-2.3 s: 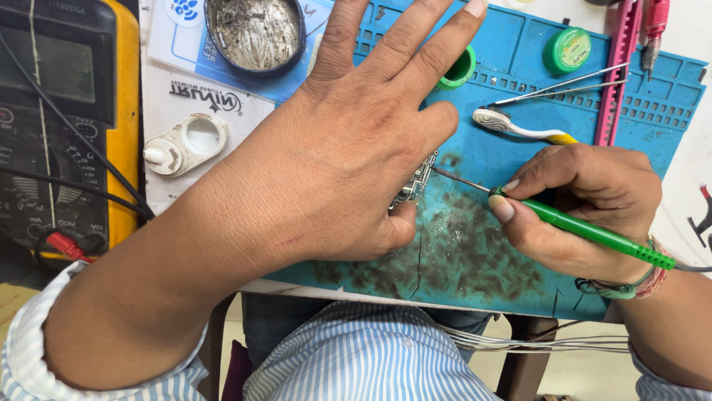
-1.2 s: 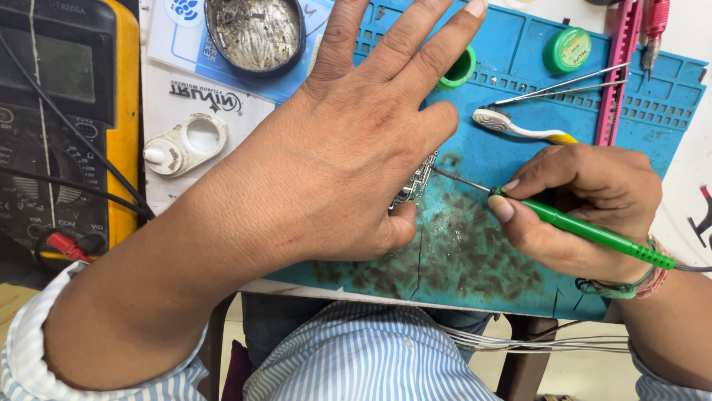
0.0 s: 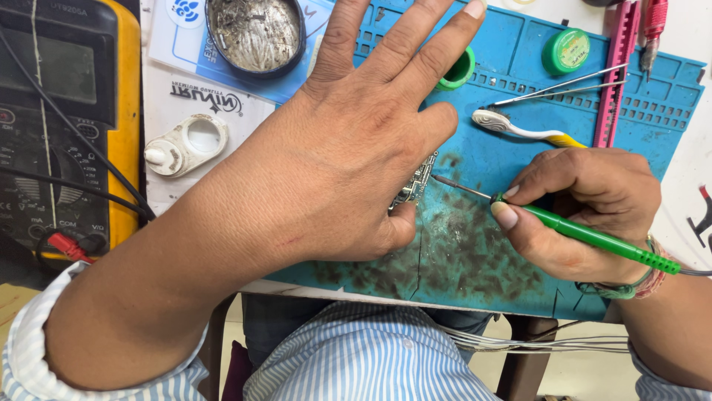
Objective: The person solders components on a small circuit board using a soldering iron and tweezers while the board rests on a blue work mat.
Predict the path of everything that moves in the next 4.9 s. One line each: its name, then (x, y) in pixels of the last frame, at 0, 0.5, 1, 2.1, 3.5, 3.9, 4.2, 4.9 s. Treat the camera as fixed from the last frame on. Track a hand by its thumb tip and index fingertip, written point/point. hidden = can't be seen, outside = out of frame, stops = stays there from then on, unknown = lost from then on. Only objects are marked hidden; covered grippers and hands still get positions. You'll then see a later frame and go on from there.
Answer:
green soldering iron: (556, 223) (555, 220) (555, 219) (559, 224) (564, 231) (627, 150) (593, 105) (606, 114)
metal tweezers: (563, 86) (563, 86) (563, 86) (563, 86) (563, 86) (563, 86) (552, 89) (587, 86)
white flux syringe with green label: hidden hidden hidden hidden hidden (379, 71) (379, 71) (362, 96)
left hand: (406, 209)/(399, 142) (404, 208)/(400, 142) (408, 210)/(402, 143) (406, 211)/(399, 142) (409, 212)/(402, 142) (328, 96)/(341, 43) (271, 78)/(246, 29) (359, 103)/(326, 77)
right hand: (504, 208)/(523, 196) (503, 206)/(519, 194) (505, 206)/(522, 194) (508, 206)/(525, 194) (512, 210)/(528, 204) (584, 130)/(589, 112) (580, 98)/(574, 84) (596, 100)/(581, 87)

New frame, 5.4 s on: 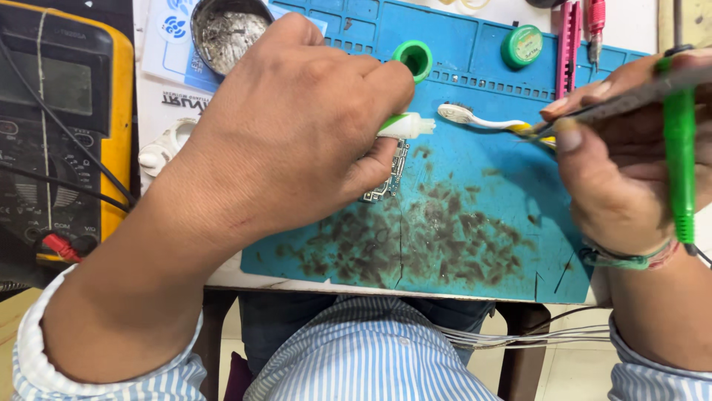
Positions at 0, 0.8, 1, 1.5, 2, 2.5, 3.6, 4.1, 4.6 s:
green soldering iron: (679, 106) (564, 128) (559, 126) (555, 126) (571, 129) (539, 150) (563, 213) (526, 207) (526, 206)
metal tweezers: (617, 106) (541, 138) (538, 138) (534, 137) (549, 142) (518, 168) (391, 129) stops
white flux syringe with green label: (387, 126) (388, 138) (389, 139) (389, 140) (361, 109) (221, 124) stops
left hand: (393, 146)/(374, 115) (386, 153)/(366, 131) (386, 156)/(365, 132) (385, 157)/(366, 133) (361, 124)/(344, 95) (447, 168)/(441, 159) (404, 161)/(387, 140) (398, 163)/(381, 138) (396, 163)/(377, 144)
right hand: (577, 132)/(662, 79) (493, 150)/(550, 120) (490, 151)/(538, 122) (487, 149)/(542, 119) (496, 150)/(557, 123) (475, 169)/(514, 145) (506, 191)/(523, 182) (474, 195)/(489, 183) (474, 195)/(487, 182)

